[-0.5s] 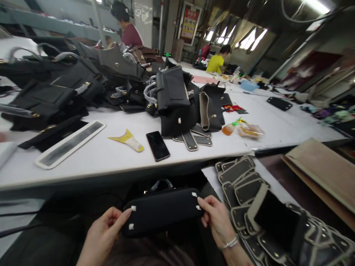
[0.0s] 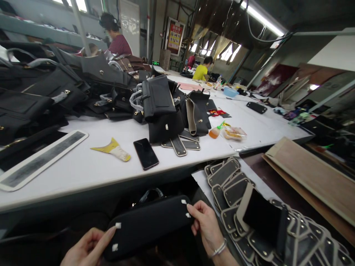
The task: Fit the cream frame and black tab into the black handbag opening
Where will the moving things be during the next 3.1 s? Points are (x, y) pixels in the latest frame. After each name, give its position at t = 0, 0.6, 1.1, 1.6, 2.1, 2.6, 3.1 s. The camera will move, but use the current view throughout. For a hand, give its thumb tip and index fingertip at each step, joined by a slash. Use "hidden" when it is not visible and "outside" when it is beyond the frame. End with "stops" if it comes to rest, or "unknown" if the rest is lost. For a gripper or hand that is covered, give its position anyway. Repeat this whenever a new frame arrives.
right hand: (188, 204)/(194, 214) (187, 203)/(194, 213) (190, 209)/(187, 200) (172, 232)/(170, 203) (162, 242)/(159, 219) (164, 236)/(153, 215) (177, 203)/(175, 188)

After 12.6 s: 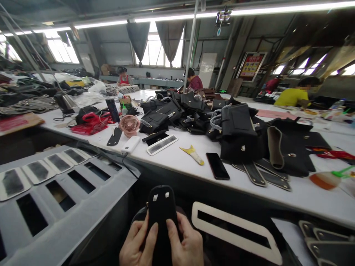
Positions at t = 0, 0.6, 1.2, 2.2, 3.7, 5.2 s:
black handbag: (163, 224) (168, 230) (163, 231) (157, 242) (161, 246) (169, 257)
left hand: (156, 228)/(152, 212) (159, 230)/(156, 214) (152, 223)/(149, 207) (142, 215)/(164, 211) (138, 215)/(162, 213) (156, 209)/(167, 211)
right hand: (171, 220)/(168, 214) (181, 220)/(176, 212) (173, 221)/(174, 206) (169, 220)/(162, 222) (175, 242)/(170, 233) outside

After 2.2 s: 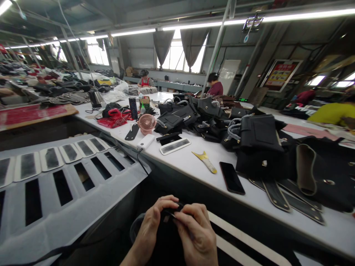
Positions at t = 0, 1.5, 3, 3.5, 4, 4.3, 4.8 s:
black handbag: (168, 236) (171, 242) (178, 255) (174, 245) (173, 243) stops
left hand: (156, 207)/(176, 210) (152, 207)/(173, 211) (168, 205)/(177, 210) (169, 209)/(175, 208) (167, 206)/(173, 205) (167, 206)/(172, 204) (164, 207)/(168, 197)
right hand: (181, 219)/(174, 218) (184, 242)/(181, 232) outside (184, 237)/(188, 242) (185, 239)/(188, 250) (185, 237)/(188, 248) (181, 228)/(185, 225)

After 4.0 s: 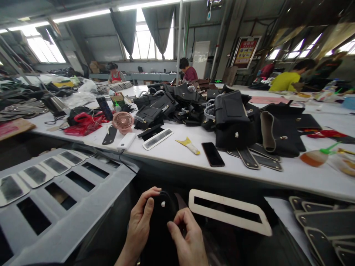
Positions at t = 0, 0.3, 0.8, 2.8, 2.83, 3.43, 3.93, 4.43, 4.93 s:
black handbag: (161, 229) (161, 229) (161, 228) (145, 231) (139, 228) (139, 207) (149, 224) (156, 220) (155, 220)
left hand: (151, 198)/(158, 196) (151, 199)/(157, 195) (148, 200)/(152, 189) (123, 188)/(124, 185) (116, 187)/(115, 184) (96, 228)/(100, 210) (145, 232)/(139, 219) (149, 222)/(152, 212) (147, 213)/(150, 206)
right hand: (172, 222)/(177, 230) (172, 220)/(176, 228) (168, 213)/(173, 209) (160, 255)/(168, 218) (161, 251)/(169, 216) (163, 171)/(166, 165) (147, 198)/(150, 187) (162, 214)/(161, 206) (162, 209)/(163, 197)

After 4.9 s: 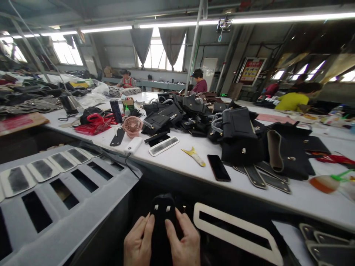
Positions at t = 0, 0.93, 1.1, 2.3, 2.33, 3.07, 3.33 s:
black handbag: (161, 231) (172, 231) (173, 225) (121, 182) (119, 180) hidden hidden
left hand: (153, 222)/(156, 215) (158, 233)/(163, 217) (158, 244)/(163, 225) outside outside unknown
right hand: (170, 219)/(171, 206) (170, 237)/(182, 217) (169, 238)/(176, 229) unknown

